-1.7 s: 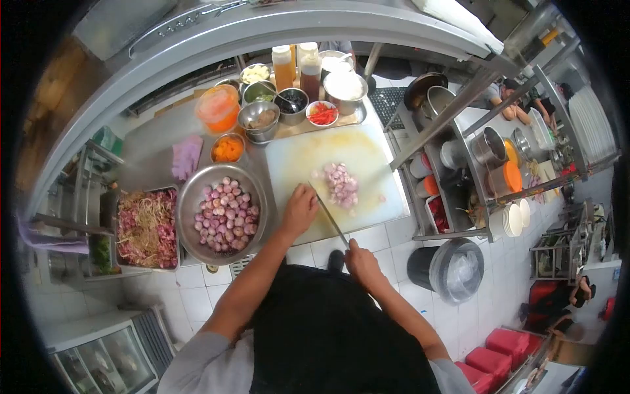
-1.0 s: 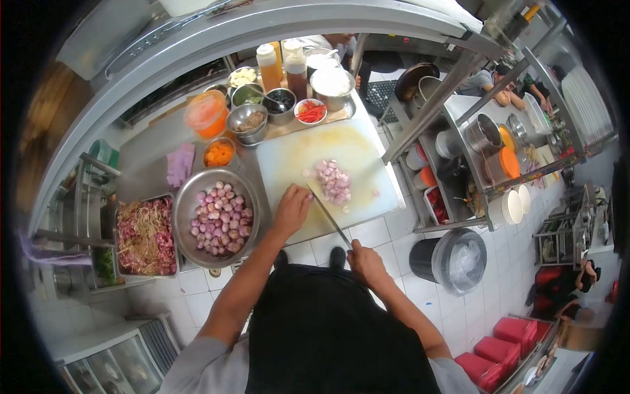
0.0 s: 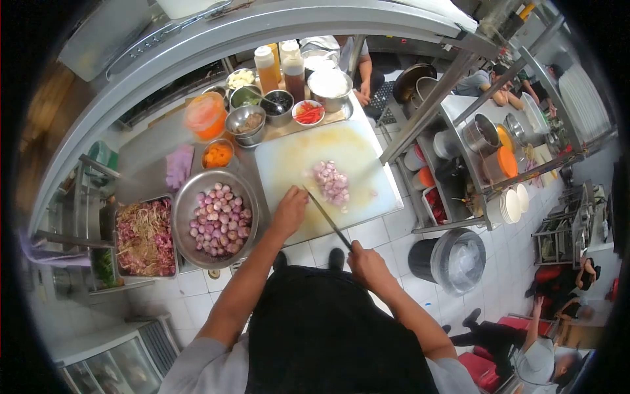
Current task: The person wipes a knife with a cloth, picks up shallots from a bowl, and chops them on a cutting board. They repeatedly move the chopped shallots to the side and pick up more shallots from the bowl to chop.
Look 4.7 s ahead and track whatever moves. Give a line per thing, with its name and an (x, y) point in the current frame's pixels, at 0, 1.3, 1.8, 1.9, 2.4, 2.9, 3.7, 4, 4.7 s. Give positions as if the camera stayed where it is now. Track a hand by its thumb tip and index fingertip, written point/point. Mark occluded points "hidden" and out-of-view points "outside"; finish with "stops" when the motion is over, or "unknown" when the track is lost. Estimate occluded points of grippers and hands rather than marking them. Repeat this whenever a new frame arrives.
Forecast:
chef's knife with black handle: (332, 223) (335, 217) (326, 220) (327, 220) (325, 217) (323, 218) (323, 223) (331, 205) (327, 201)
peeled shallot: hidden hidden hidden hidden hidden hidden hidden (222, 187) (301, 202)
left hand: (305, 200)/(307, 198) (305, 200)/(302, 198) (303, 199)/(302, 197) (301, 199)/(302, 197) (301, 200)/(303, 197) (301, 200)/(301, 196) (228, 192)/(227, 183) (231, 193)/(228, 185) (302, 203)/(299, 200)
right hand: (350, 257)/(356, 252) (352, 250)/(357, 245) (345, 254)/(349, 247) (345, 254)/(350, 245) (347, 252)/(350, 245) (345, 249)/(348, 242) (352, 248)/(354, 245) (351, 234)/(356, 229) (353, 220)/(355, 216)

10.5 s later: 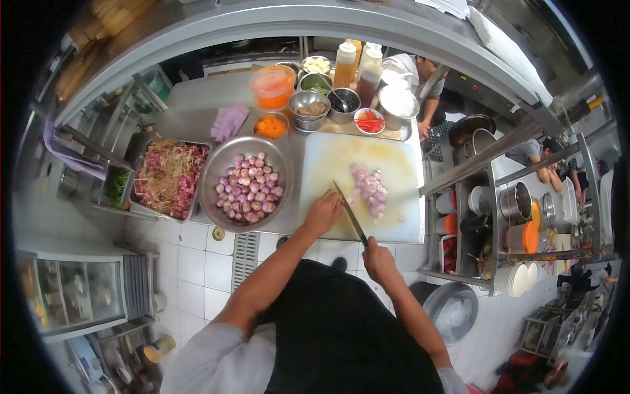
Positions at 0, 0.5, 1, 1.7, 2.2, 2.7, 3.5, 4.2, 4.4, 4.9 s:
chef's knife with black handle: (353, 219) (365, 217) (368, 212) (354, 221) (354, 221) (354, 220) (359, 222) stops
peeled shallot: hidden (268, 205) (321, 198) (341, 197) (341, 196) (342, 197) (350, 197) stops
left hand: (338, 205)/(340, 200) (269, 212)/(274, 202) (329, 206)/(328, 193) (341, 202)/(342, 198) (340, 202)/(342, 200) (342, 201)/(343, 198) (346, 198)/(347, 197) stops
right hand: (365, 251)/(371, 244) (379, 247)/(381, 249) (379, 246)/(383, 244) (364, 259)/(369, 250) stops

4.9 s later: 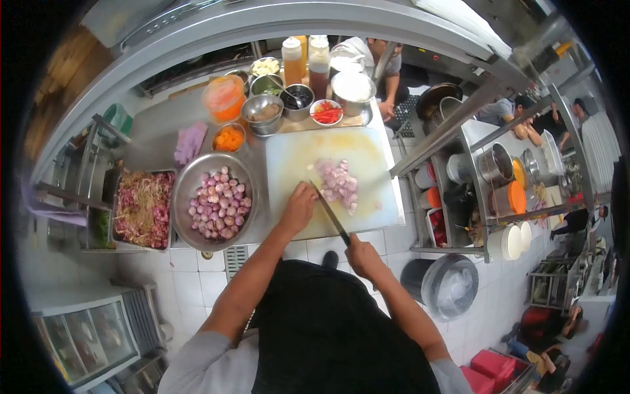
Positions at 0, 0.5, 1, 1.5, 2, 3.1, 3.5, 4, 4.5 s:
chef's knife with black handle: (333, 216) (334, 216) (333, 216) (328, 208) (330, 211) (331, 197) (337, 197) (335, 202) (326, 215)
peeled shallot: hidden hidden hidden hidden hidden hidden (243, 199) (299, 197) (302, 191)
left hand: (315, 197)/(316, 196) (315, 196)/(316, 194) (314, 196)/(315, 195) (313, 197)/(314, 195) (312, 198)/(313, 197) (310, 204)/(312, 194) (243, 209)/(247, 198) (300, 202)/(299, 196) (301, 195)/(302, 194)
right hand: (349, 250)/(354, 242) (350, 250)/(355, 245) (349, 252)/(353, 244) (347, 243)/(350, 234) (348, 245)/(352, 236) (349, 234)/(352, 225) (354, 226)/(358, 225) (351, 232)/(356, 229) (344, 249)/(348, 240)

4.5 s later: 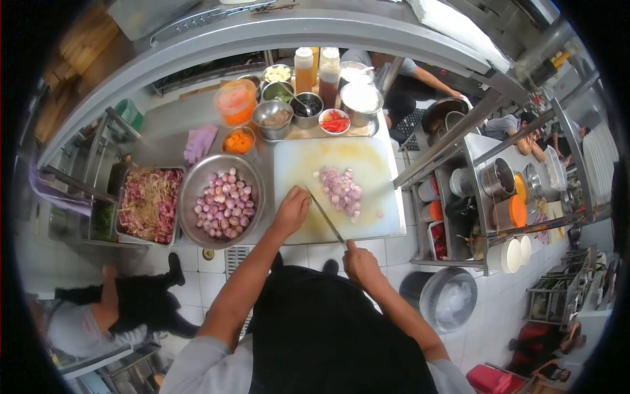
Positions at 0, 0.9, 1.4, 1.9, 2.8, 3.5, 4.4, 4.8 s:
chef's knife with black handle: (329, 221) (336, 218) (338, 219) (338, 224) (336, 218) (346, 218) (335, 224) (333, 222)
right hand: (345, 255)/(349, 247) (351, 248)/(355, 247) (354, 252)/(358, 247) (352, 256)/(356, 249) (358, 253)/(360, 247) (361, 249)/(364, 245) (350, 256)/(354, 249) (350, 254)/(353, 245)

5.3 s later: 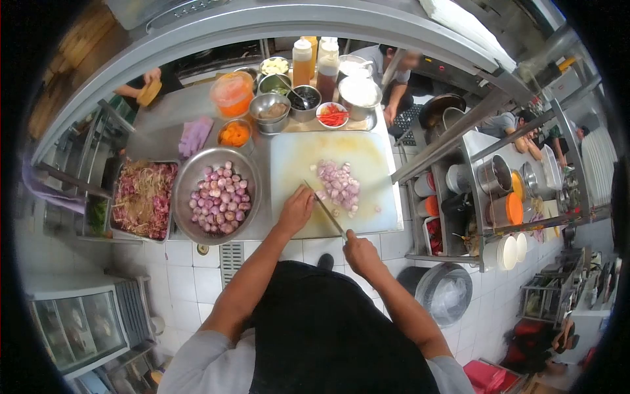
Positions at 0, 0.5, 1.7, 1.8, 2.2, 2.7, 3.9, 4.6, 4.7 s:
chef's knife with black handle: (329, 215) (332, 216) (327, 214) (337, 205) (332, 214) (329, 214) (316, 217) (329, 212) (330, 212)
peeled shallot: hidden hidden (227, 179) (235, 185) (302, 195) (301, 198) (300, 194) (307, 196) (307, 195)
left hand: (312, 198)/(312, 195) (311, 197)/(311, 196) (232, 186)/(233, 177) (244, 191)/(243, 179) (304, 198)/(303, 192) (302, 200)/(302, 198) (301, 198)/(303, 194) (306, 198)/(308, 194) (306, 197)/(307, 194)
right hand: (346, 246)/(351, 237) (351, 252)/(355, 242) (347, 240)/(351, 240) (352, 233)/(356, 233) (347, 246)/(352, 243) (345, 247)/(348, 243) (329, 256)/(333, 252) (344, 247)/(348, 243) (348, 247)/(351, 242)

